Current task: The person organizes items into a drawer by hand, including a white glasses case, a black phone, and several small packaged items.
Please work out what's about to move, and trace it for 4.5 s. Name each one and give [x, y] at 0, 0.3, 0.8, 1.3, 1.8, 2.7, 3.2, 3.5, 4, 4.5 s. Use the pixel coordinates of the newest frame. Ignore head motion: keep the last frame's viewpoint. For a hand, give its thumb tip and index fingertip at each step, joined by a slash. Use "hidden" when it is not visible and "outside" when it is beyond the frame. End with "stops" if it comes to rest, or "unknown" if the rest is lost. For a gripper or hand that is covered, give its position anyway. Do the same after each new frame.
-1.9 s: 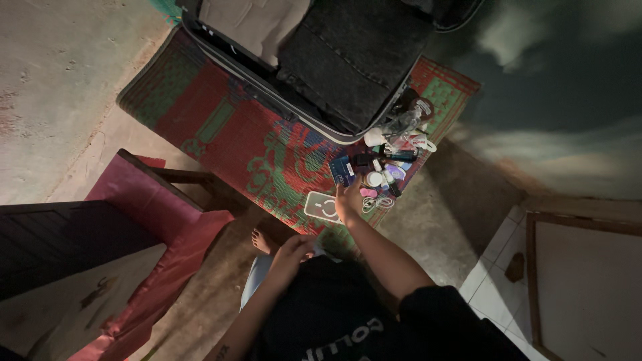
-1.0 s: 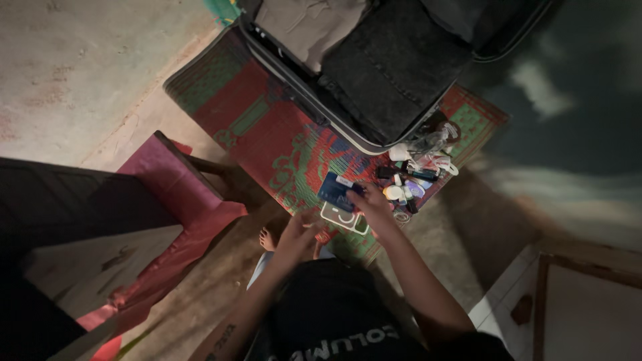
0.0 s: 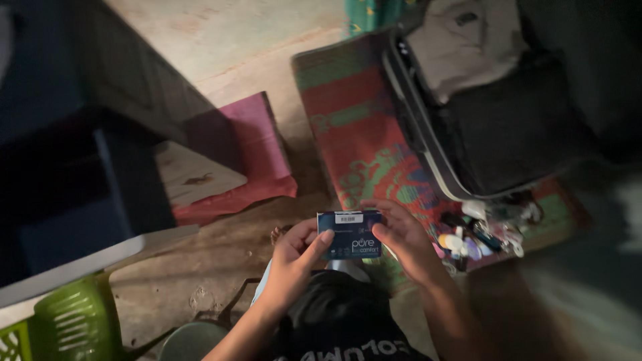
small dark blue box: [350, 235] [326, 247] [225, 247] [73, 215] [121, 211] [71, 215] [69, 211] [23, 213] [56, 208] [66, 201]
left hand: [327, 234]/[335, 225] [298, 253]/[308, 235] [140, 308]/[122, 255] [40, 315]/[19, 272] [49, 328]/[45, 280] [40, 332]/[42, 281] [39, 332]/[43, 281] [49, 332]/[55, 279] [51, 333]/[61, 283] [58, 336]/[69, 285]
right hand: [375, 226]/[363, 204] [355, 247]/[344, 211] [251, 254]/[247, 204] [77, 217]/[93, 181] [121, 215]/[139, 182] [62, 242]/[76, 186] [34, 246]/[90, 211] [2, 239]/[50, 214] [60, 222]/[67, 202] [67, 207]/[77, 192]

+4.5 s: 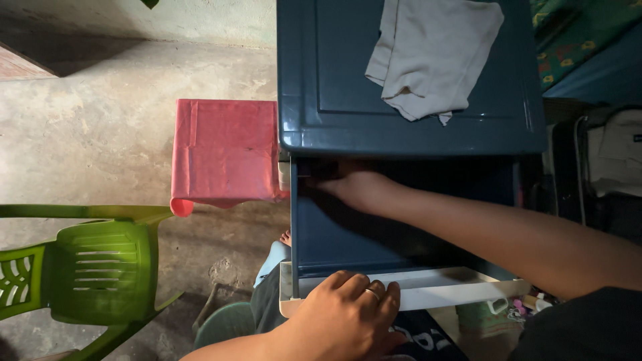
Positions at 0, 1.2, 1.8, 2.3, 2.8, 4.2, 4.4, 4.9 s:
eyeglasses in a clear plastic bag: hidden [617, 294] [617, 294] [617, 294] [617, 294] [617, 294] [606, 294] [602, 289]
left hand: [401, 340]/[391, 288] [424, 336]/[421, 295] outside/[506, 355] outside [497, 308]/[492, 303] [467, 276]/[460, 276] stops
right hand: [314, 186]/[313, 171] [431, 304]/[410, 268] outside/[535, 335] [570, 352]/[571, 332] [484, 299]/[484, 290] [551, 291]/[542, 294] [538, 277]/[536, 289] [541, 283]/[545, 288]

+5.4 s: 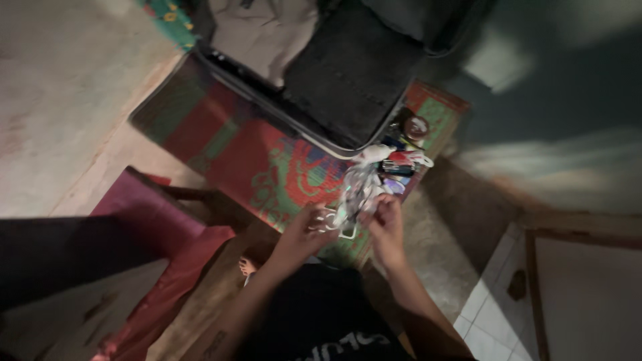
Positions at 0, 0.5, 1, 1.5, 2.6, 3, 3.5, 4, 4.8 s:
eyeglasses in a clear plastic bag: [358, 191] [219, 279] [161, 326] [167, 320] hidden outside outside outside outside
left hand: [331, 235]/[325, 207] [306, 243]/[303, 229] [296, 254]/[295, 242] [278, 260]/[277, 235] outside outside outside outside outside
right hand: [363, 215]/[378, 201] [303, 235]/[292, 211] [296, 245]/[286, 199] [302, 232]/[295, 204] outside outside outside outside outside

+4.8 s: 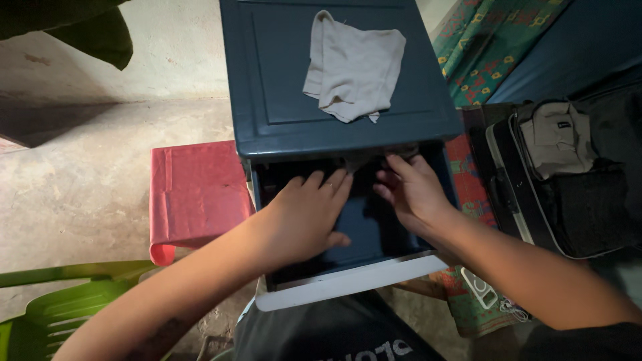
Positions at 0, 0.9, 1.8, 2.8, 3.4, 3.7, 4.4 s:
eyeglasses in a clear plastic bag: [373, 158] [366, 154] [358, 155] hidden [356, 157] [351, 173] [341, 203]
left hand: [345, 244]/[346, 174] [347, 242]/[352, 167] [329, 237]/[343, 168] [331, 226]/[329, 164] [335, 257]/[332, 194] [347, 263]/[333, 208] [357, 286]/[318, 260]
right hand: [392, 156]/[392, 153] [397, 148]/[399, 134] [397, 166]/[397, 140] [396, 172]/[392, 138] [397, 151]/[395, 150] [398, 151]/[395, 152] [352, 193]/[364, 183]

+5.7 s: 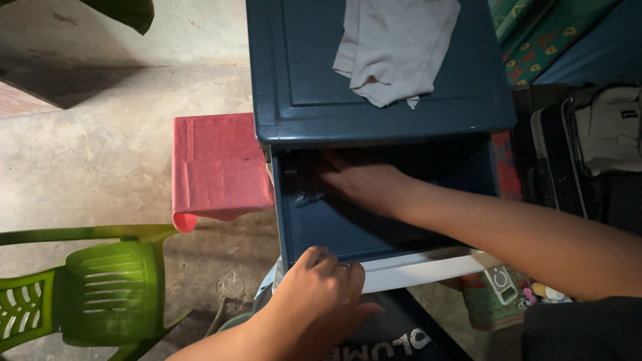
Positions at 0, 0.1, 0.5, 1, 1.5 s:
left hand: [372, 319]/[346, 287] [374, 317]/[348, 281] [376, 310]/[351, 274] [379, 318]/[349, 268] [394, 345]/[380, 296]
right hand: [341, 189]/[320, 173] [344, 192]/[316, 166] [351, 233]/[327, 186] [400, 321]/[384, 280] [425, 346]/[423, 318]

